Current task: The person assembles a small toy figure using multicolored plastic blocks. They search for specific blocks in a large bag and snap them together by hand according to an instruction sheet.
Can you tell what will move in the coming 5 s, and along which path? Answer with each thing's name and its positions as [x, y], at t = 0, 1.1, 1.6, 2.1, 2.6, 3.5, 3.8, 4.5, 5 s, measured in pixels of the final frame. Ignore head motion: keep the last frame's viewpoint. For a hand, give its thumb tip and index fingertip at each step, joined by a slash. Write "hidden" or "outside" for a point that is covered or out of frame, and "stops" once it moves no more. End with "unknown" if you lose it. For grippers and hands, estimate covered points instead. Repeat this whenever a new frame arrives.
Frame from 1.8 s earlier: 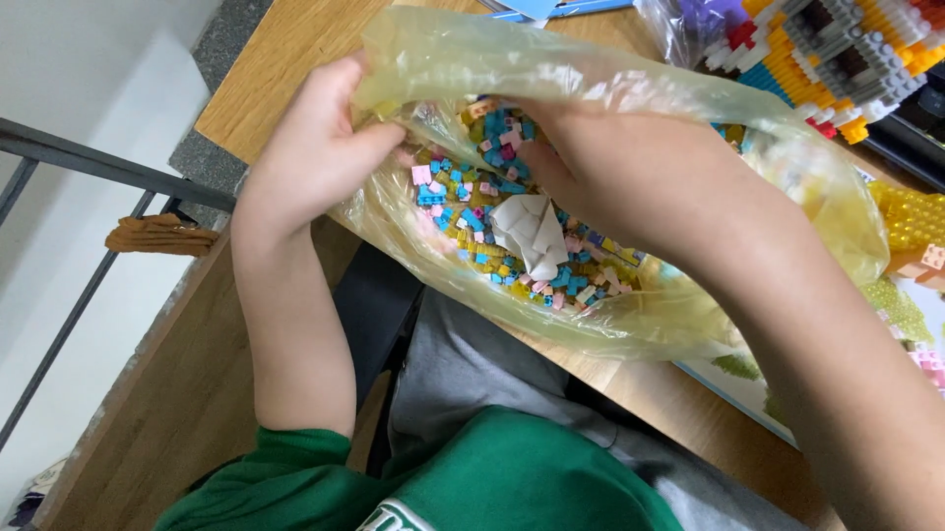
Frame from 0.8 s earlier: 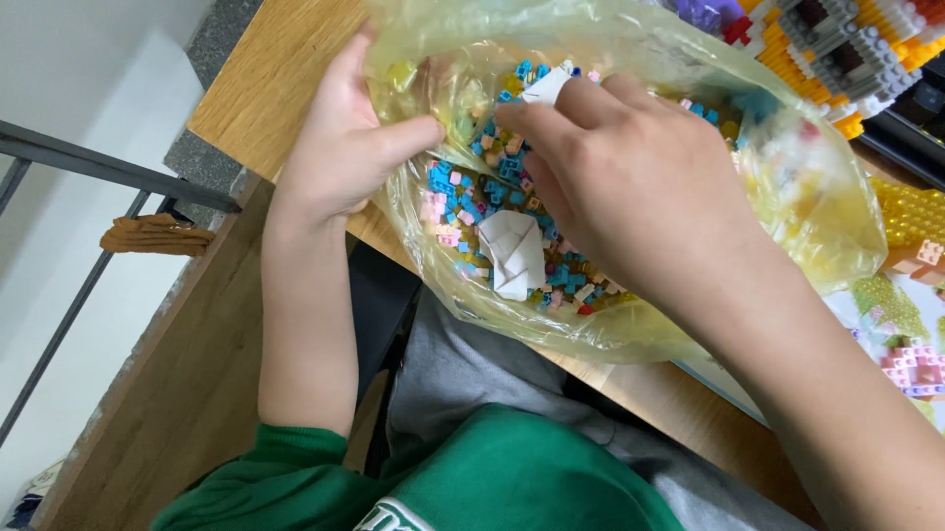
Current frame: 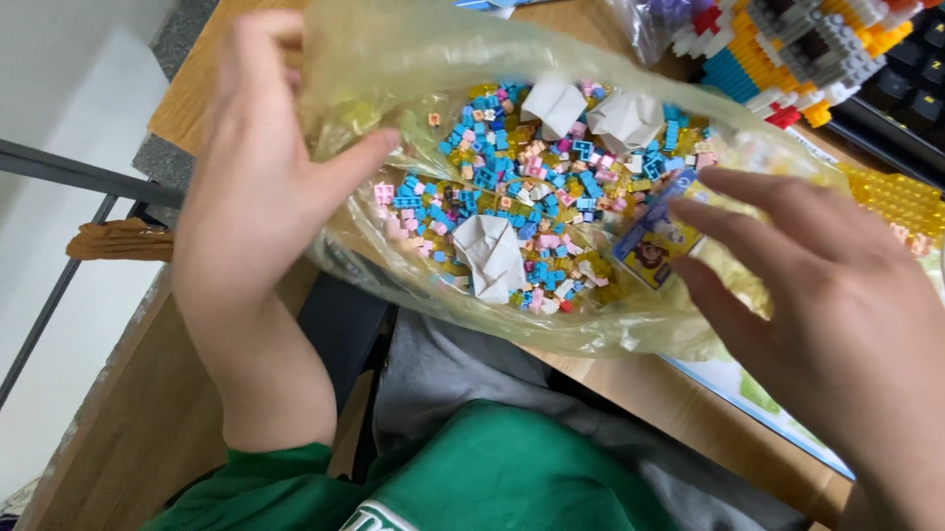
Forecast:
translucent yellow plastic bag: [554, 184] [485, 181] [531, 185] [527, 186] [482, 186] [533, 213] [526, 216] [499, 209] [503, 207]
pile of small multicolored blocks: [539, 195] [539, 195] [590, 222] [538, 208] stops
folded white paper piece: [489, 257] [489, 257] [489, 257] [489, 257] [489, 257] [489, 257] [489, 257] [444, 231] [426, 194]
blue and yellow cartoon card packet: [663, 230] [663, 230] [635, 186] [586, 171] [531, 155] stops
left hand: [394, 133]/[309, 61] [577, 191]/[597, 159] [586, 241]/[628, 191] [562, 211]/[572, 169] [619, 295]/[627, 292] [625, 378]/[622, 377] [623, 387]/[612, 378] [509, 344]/[491, 317] [483, 323]/[461, 312]
right hand: [684, 260]/[684, 208] [741, 208]/[752, 192] [874, 167]/[835, 164] [829, 201]/[853, 164] [725, 252]/[783, 295] [817, 225]/[730, 215] [709, 286]/[735, 202] [652, 278]/[714, 176] [664, 268]/[722, 168]

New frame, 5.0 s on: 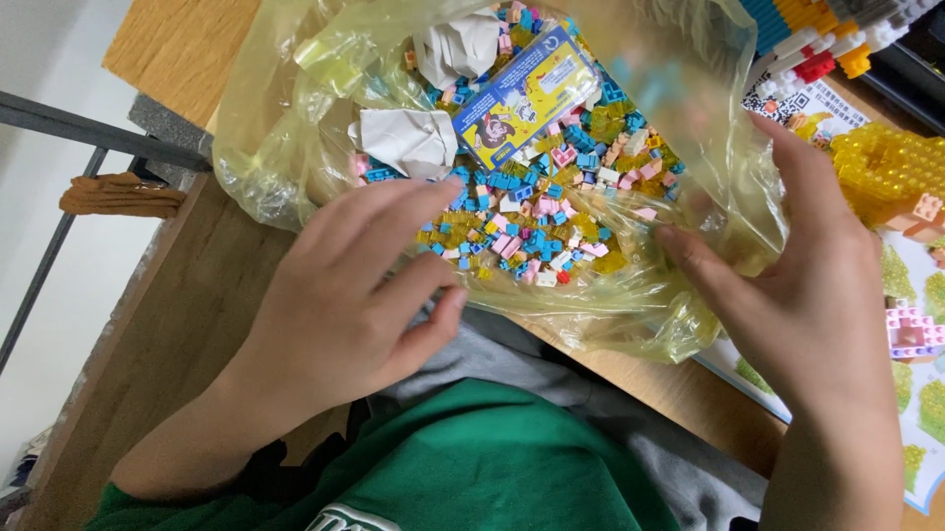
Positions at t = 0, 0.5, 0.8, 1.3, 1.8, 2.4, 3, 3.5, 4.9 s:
translucent yellow plastic bag: [495, 162] [496, 163] [496, 165] [503, 162] [499, 157] [493, 150] [525, 159] [538, 159] [530, 150]
pile of small multicolored blocks: [524, 165] [524, 165] [524, 165] [524, 165] [539, 132] [537, 128] [527, 135] [532, 119] [588, 174]
folded white paper piece: [408, 142] [408, 142] [416, 119] [396, 135] stops
blue and yellow cartoon card packet: [526, 97] [526, 97] [538, 96] [445, 24] [448, 50] stops
left hand: [464, 288]/[442, 275] [475, 305]/[451, 276] [378, 221]/[437, 210] [459, 146]/[497, 116] [559, 207]/[628, 183] [608, 293]/[625, 208] [568, 293]/[555, 218] [593, 264]/[619, 219] [548, 152]/[576, 112]
right hand: [667, 233]/[742, 120] [665, 230]/[735, 121] [664, 225]/[740, 120] [673, 222]/[748, 115] [747, 178]/[788, 103] [783, 153]/[752, 175] [827, 160]/[836, 146] unknown

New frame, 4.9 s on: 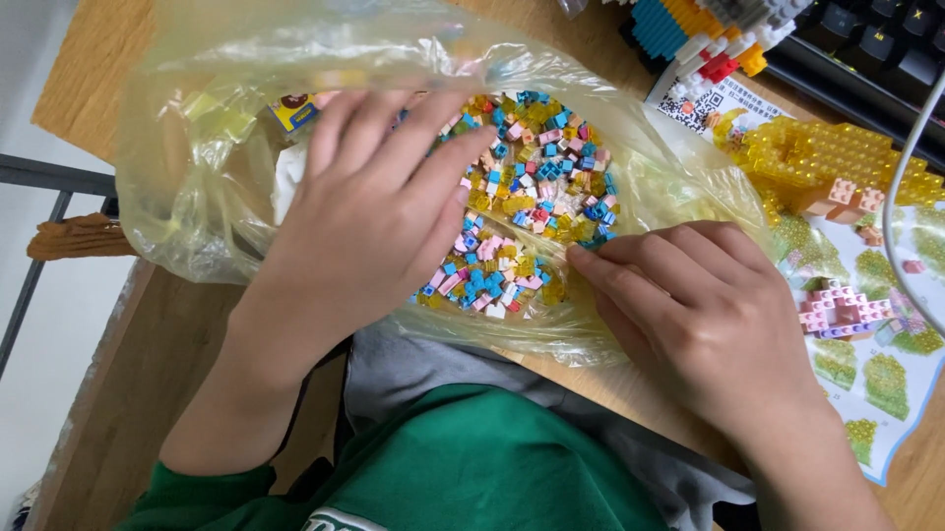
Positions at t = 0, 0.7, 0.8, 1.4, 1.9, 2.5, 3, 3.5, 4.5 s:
translucent yellow plastic bag: [440, 180] [441, 182] [443, 183] [457, 185] [456, 184] [450, 195] stops
pile of small multicolored blocks: [502, 192] [502, 192] [502, 192] [498, 196] [496, 196] [503, 202] [507, 205] [507, 204] [476, 183]
left hand: [458, 180]/[482, 140] [454, 190]/[462, 154] [450, 191]/[460, 165] [436, 202]/[457, 217] [427, 219]/[455, 219] [460, 240]/[480, 233] [525, 261]/[549, 222] [502, 250]/[522, 205] [549, 294]/[530, 279]
right hand: [582, 275]/[576, 258] [567, 264]/[571, 249] [567, 264]/[571, 249] [561, 261]/[561, 245] [577, 256]/[582, 252] [588, 303]/[567, 282] [594, 325]/[575, 293] [580, 274]/[586, 245] [578, 271]/[597, 255]

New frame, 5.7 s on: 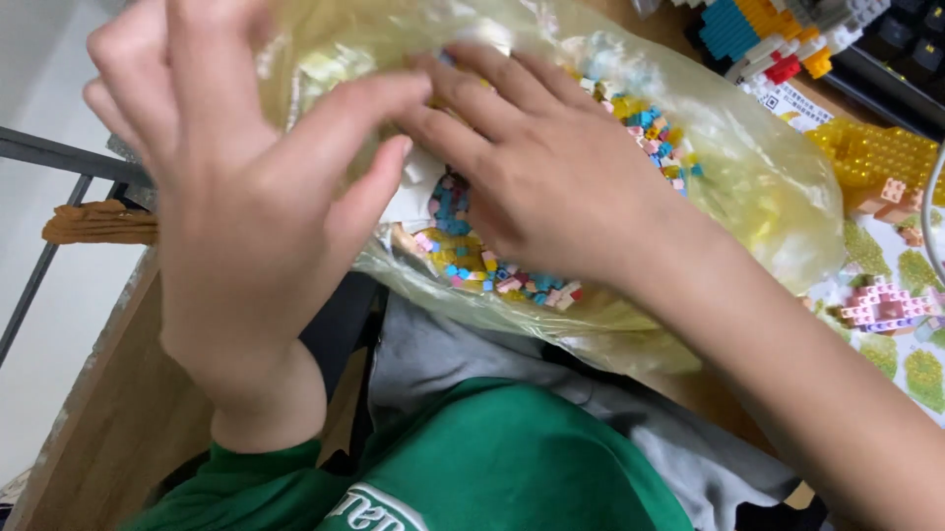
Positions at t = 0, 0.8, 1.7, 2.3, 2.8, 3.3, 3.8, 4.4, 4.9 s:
translucent yellow plastic bag: [546, 184] [566, 180] [597, 175] [600, 190] [595, 182] [594, 162] [602, 166] [599, 152] [580, 148]
pile of small multicolored blocks: [524, 199] [524, 199] [524, 199] [524, 199] [524, 199] [552, 179] [552, 174] [554, 166] [530, 147]
folded white paper piece: [415, 184] [415, 184] [415, 184] [415, 184] [415, 184] [415, 184] [415, 184] [415, 184] [457, 204]
small folded white paper piece: hidden hidden [468, 30] [554, 122] [558, 125] hidden hidden hidden [637, 108]
crumpled white paper piece: hidden [494, 37] [639, 151] hidden hidden hidden hidden hidden [692, 152]
blue and yellow cartoon card packet: [440, 62] [703, 136] stops
left hand: [383, 108]/[403, 84] [433, 59]/outside [435, 110]/outside [438, 130]/outside [422, 126]/outside [415, 106]/outside [449, 145]/outside [452, 131]/outside [406, 188]/outside
right hand: [488, 188]/[414, 108] [573, 89]/[520, 50] [638, 242]/[636, 229] [546, 208]/[543, 143] [546, 222]/[528, 119] [572, 223]/[589, 146] [586, 203]/[611, 124] [523, 141]/[542, 167] [479, 258]/[471, 233]

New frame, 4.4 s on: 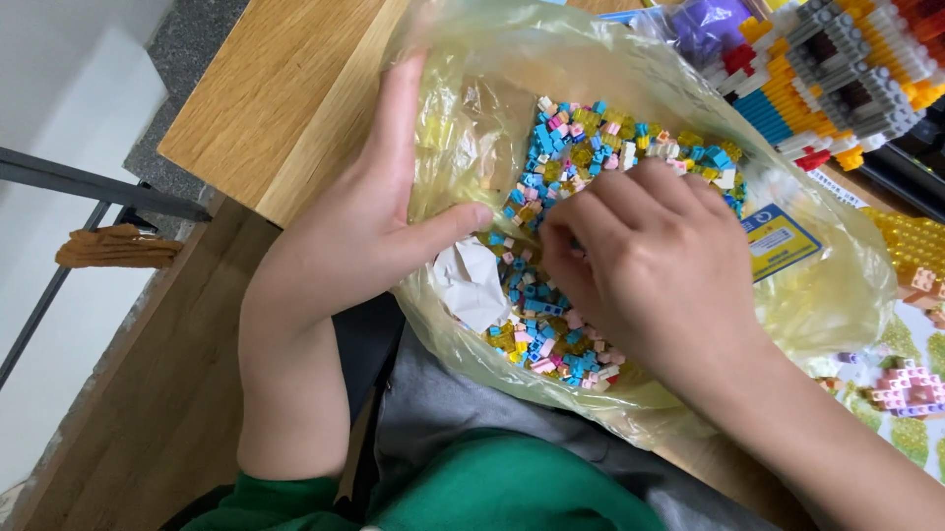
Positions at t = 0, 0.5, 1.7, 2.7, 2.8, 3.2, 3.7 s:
translucent yellow plastic bag: [628, 221] [602, 218] [595, 234] [617, 231] [619, 225] [621, 225] [611, 226]
pile of small multicolored blocks: [583, 236] [562, 220] [551, 225] [561, 227] stops
folded white paper piece: [470, 283] [488, 278] [604, 229] stops
left hand: [488, 205]/[426, 45] [437, 252]/[396, 75] [439, 288]/[399, 97] [493, 175]/[405, 25] [483, 165]/[410, 22] [473, 153]/[436, 6] [465, 171]/[437, 49]
right hand: [553, 210]/[572, 236] [507, 325]/[500, 300] [469, 375]/[478, 359] [552, 338]/[576, 273] [544, 339]/[566, 276] [550, 338]/[568, 277] [610, 341]/[619, 304]

